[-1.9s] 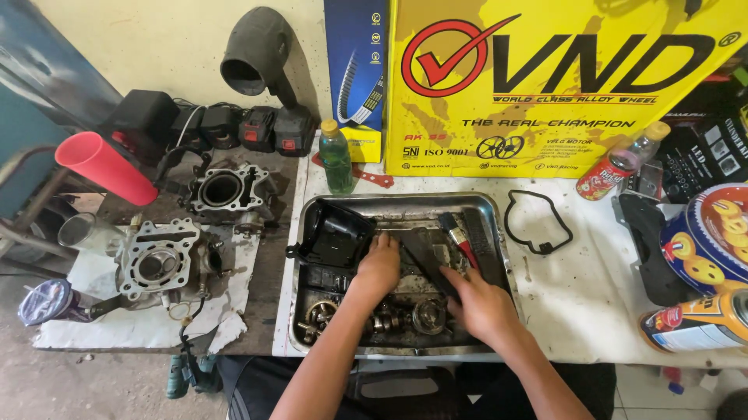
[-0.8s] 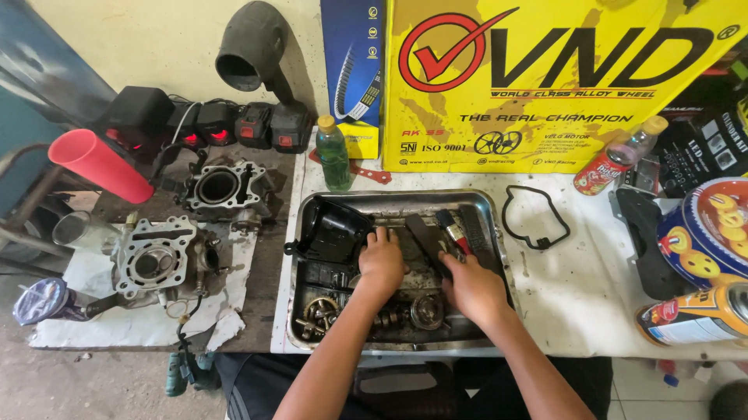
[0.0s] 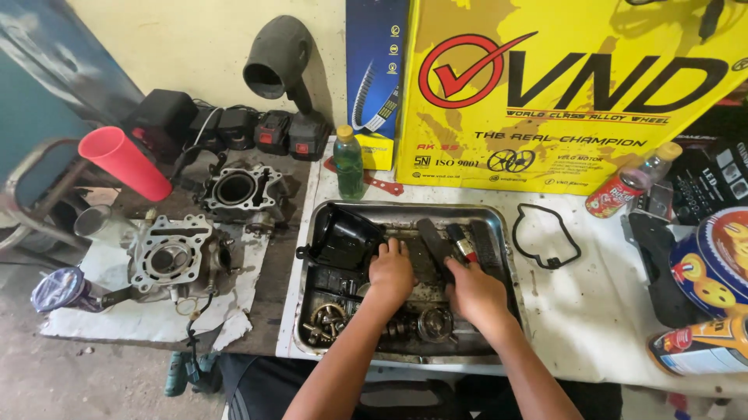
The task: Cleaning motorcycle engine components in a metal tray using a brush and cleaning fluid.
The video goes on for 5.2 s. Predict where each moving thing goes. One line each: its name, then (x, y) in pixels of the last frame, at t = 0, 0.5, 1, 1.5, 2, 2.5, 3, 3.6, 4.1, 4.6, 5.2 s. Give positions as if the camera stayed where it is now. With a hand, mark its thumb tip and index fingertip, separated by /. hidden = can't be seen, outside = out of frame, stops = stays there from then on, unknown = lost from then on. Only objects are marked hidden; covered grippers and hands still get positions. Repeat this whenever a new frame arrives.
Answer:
left hand: (416, 282)/(400, 245) (412, 279)/(397, 244) (415, 280)/(399, 244) (416, 279)/(399, 243) (416, 280)/(400, 244) (416, 281)/(399, 244) (415, 282)/(399, 245) (415, 282)/(400, 244) (401, 274)/(404, 244) (416, 278)/(408, 250) (427, 283)/(404, 251)
right hand: (451, 289)/(449, 265) (450, 288)/(447, 264) (454, 289)/(450, 263) (460, 299)/(455, 273) (465, 304)/(461, 280) (467, 300)/(461, 276) (465, 299)/(457, 274) (456, 284)/(449, 259) (462, 299)/(454, 275) (468, 303)/(458, 277) (455, 283)/(447, 260)

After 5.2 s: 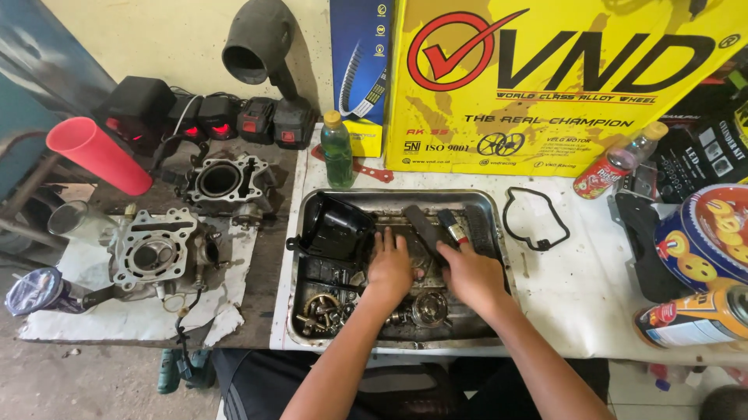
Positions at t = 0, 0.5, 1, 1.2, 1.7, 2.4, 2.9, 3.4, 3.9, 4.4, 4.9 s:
long flat black strip: (431, 239) (427, 240) (431, 244) (437, 256) (435, 255) stops
left hand: (420, 273)/(396, 242) (420, 276)/(397, 241) (416, 280)/(398, 246) (413, 285)/(402, 246) (414, 284)/(391, 242) (407, 283)/(391, 245) stops
right hand: (448, 273)/(439, 250) (445, 276)/(437, 252) (449, 279)/(440, 255) (459, 293)/(448, 270) (455, 291)/(445, 268) (453, 287)/(435, 261) (452, 293)/(443, 272) (451, 291)/(442, 271) (450, 292)/(442, 272) (443, 286)/(436, 263) (445, 288)/(439, 267)

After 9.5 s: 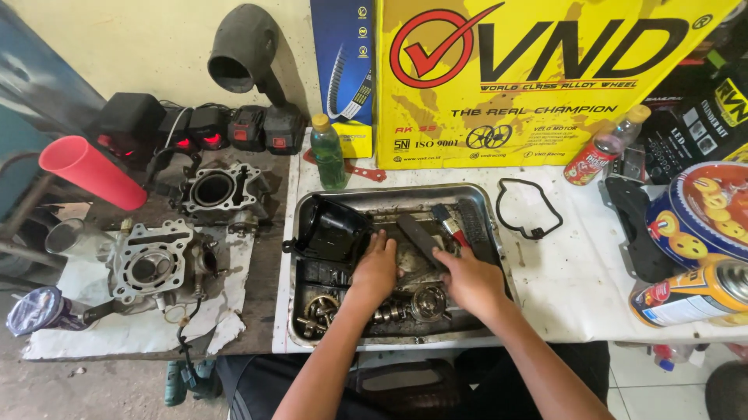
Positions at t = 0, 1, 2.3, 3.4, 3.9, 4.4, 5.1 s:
red-handled paintbrush: (455, 231) (455, 231) (455, 231) (458, 232) (458, 229) (457, 233) (461, 265)
round metal engine cover: (399, 259) (401, 262) (395, 263) (403, 252) (383, 251) (374, 256) (383, 255)
long flat black strip: (427, 245) (438, 272) (440, 300) (460, 329) stops
left hand: (398, 274)/(389, 251) (411, 267)/(392, 249) (417, 275)/(383, 247) (414, 278)/(405, 267) (374, 243)/(379, 240) (340, 251)/(365, 257) (367, 255)/(367, 241)
right hand: (445, 277)/(436, 258) (451, 282)/(442, 261) (451, 290)/(443, 268) (468, 256)/(467, 253) (462, 249)/(468, 240) (468, 238)/(465, 246) (461, 253)/(459, 256)

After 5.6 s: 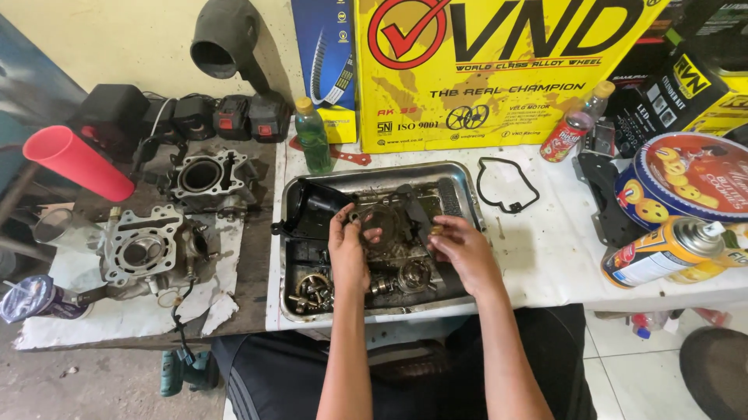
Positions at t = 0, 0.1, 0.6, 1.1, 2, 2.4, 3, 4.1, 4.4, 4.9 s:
red-handled paintbrush: (437, 231) (442, 231) (456, 232) (406, 247) (400, 249) (425, 234) (412, 244) (417, 240) stops
round metal engine cover: (375, 228) (376, 228) (377, 234) (377, 230) (376, 236) (378, 242) (367, 242) (377, 241) stops
left hand: (354, 222)/(350, 206) (363, 217)/(355, 206) (343, 230)/(356, 223) (351, 231)/(358, 218) (345, 227)/(359, 219) (364, 228)/(363, 225) (340, 226)/(352, 237) (359, 231)/(362, 227) (357, 229)/(359, 229) (359, 230)/(359, 232)
right hand: (429, 238)/(435, 217) (425, 234)/(435, 220) (446, 232)/(447, 222) (397, 249)/(397, 243) (389, 253)/(386, 246) (417, 234)/(416, 226) (400, 242)/(400, 234) (408, 237)/(407, 231) stops

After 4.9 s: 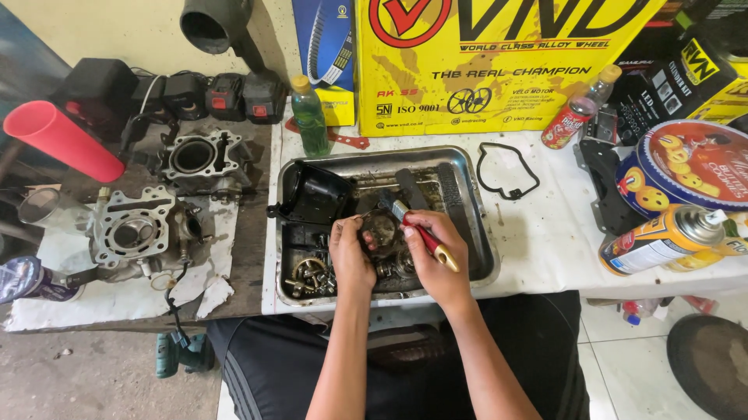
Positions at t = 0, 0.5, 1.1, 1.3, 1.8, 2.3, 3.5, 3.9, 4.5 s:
left hand: (358, 218)/(357, 220) (358, 213)/(358, 217) (352, 216)/(360, 212) (354, 216)/(357, 214) (356, 214)/(355, 215) (351, 217)/(357, 216) (352, 215)/(353, 217) (352, 218)/(351, 216) (340, 214)/(348, 218)
right hand: (409, 226)/(407, 221) (411, 226)/(409, 220) (412, 226)/(410, 219) (410, 227)/(408, 221) (404, 226)/(403, 221) (407, 227)/(405, 222) (406, 227)/(405, 222) (404, 228)/(403, 222) (394, 232)/(393, 226)

